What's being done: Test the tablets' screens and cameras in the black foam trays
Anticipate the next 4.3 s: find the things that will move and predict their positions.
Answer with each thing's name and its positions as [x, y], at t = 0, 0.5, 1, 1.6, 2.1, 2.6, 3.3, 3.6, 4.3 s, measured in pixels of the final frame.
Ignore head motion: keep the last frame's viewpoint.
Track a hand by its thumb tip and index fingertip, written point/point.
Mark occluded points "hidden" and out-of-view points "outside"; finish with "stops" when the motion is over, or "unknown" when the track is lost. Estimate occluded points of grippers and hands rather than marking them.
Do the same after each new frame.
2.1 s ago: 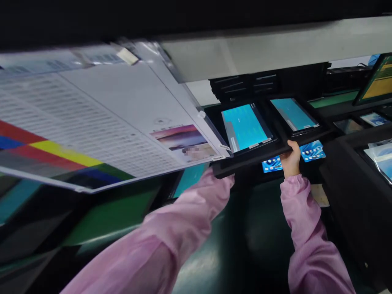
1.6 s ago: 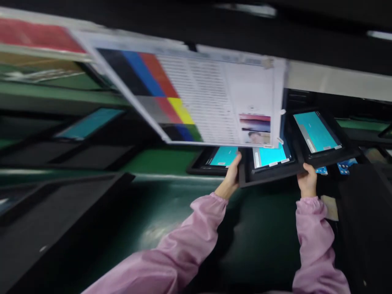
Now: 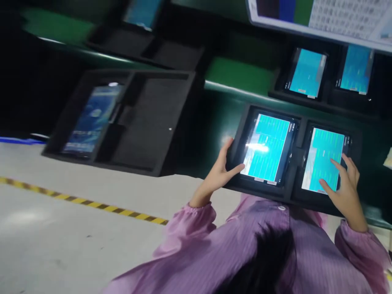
black foam tray: [297, 159] [301, 158] [307, 157] [305, 156] [304, 156] [304, 156] [306, 162] [304, 159] [304, 156]
tablet with white labels: [267, 149] [271, 148] stops
tablet with white labels: [325, 161] [330, 160] [333, 159] [333, 159] [332, 159] [333, 159] [332, 162] [332, 160] [334, 159]
left hand: [244, 163]/[233, 138] [247, 168]/[234, 140] [253, 168]/[239, 141] [252, 168]/[238, 140] [252, 166]/[239, 140] [249, 152]/[237, 133] [249, 151]/[240, 134] [249, 150]/[239, 133] [253, 153]/[240, 131]
right hand: [322, 177]/[330, 162] [321, 174]/[342, 150] [315, 177]/[342, 147] [324, 174]/[353, 145] [328, 173]/[357, 147] [333, 173]/[362, 148] [324, 170]/[351, 145] [320, 167]/[344, 142] [310, 162]/[334, 136]

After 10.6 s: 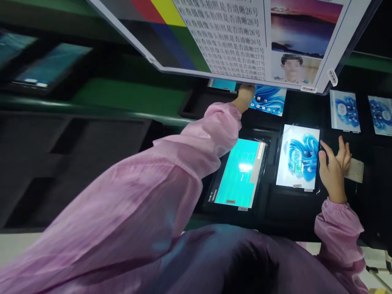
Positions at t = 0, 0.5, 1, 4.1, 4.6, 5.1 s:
tablet with blue wallpaper: hidden [273, 102] [307, 116] stops
right hand: [322, 152]/[319, 144] [319, 142]/[317, 135] [326, 145]/[323, 134] [323, 160]/[327, 139] [311, 157]/[326, 137] [314, 155]/[328, 136]

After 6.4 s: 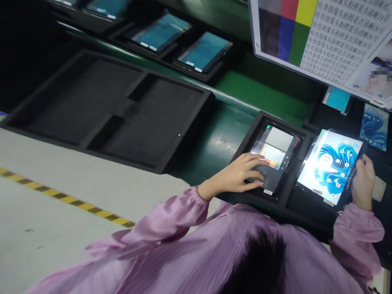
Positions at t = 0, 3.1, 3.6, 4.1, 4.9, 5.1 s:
tablet with white labels: [273, 159] [307, 104] stops
tablet with white labels: [331, 167] [354, 126] [354, 126] [354, 126] hidden hidden
black foam tray: [350, 123] [303, 159] [287, 183] [284, 181] stops
tablet with white labels: [337, 100] [268, 118] [273, 140] [269, 138] [262, 134] [265, 135]
tablet with blue wallpaper: [374, 127] [338, 152] [323, 184] stops
left hand: [261, 183]/[262, 181] [254, 94]/[265, 102] [268, 122]/[274, 111] unknown
right hand: [359, 160]/[358, 155] [311, 186]/[300, 169] [284, 221]/[264, 226] [285, 190]/[287, 182] [267, 158]/[264, 154] [265, 161]/[261, 158]

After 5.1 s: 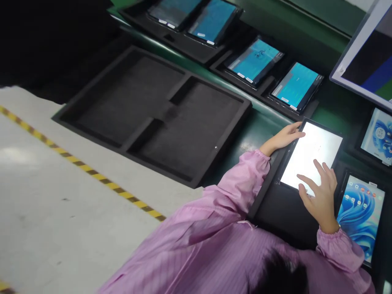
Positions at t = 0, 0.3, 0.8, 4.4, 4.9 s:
left hand: [308, 134]/[311, 127] [304, 139]/[311, 127] [304, 141]/[311, 128] [299, 138]/[306, 126] [301, 134]/[303, 127]
right hand: [302, 183]/[297, 178] [300, 184]/[295, 178] [292, 190]/[288, 182] unknown

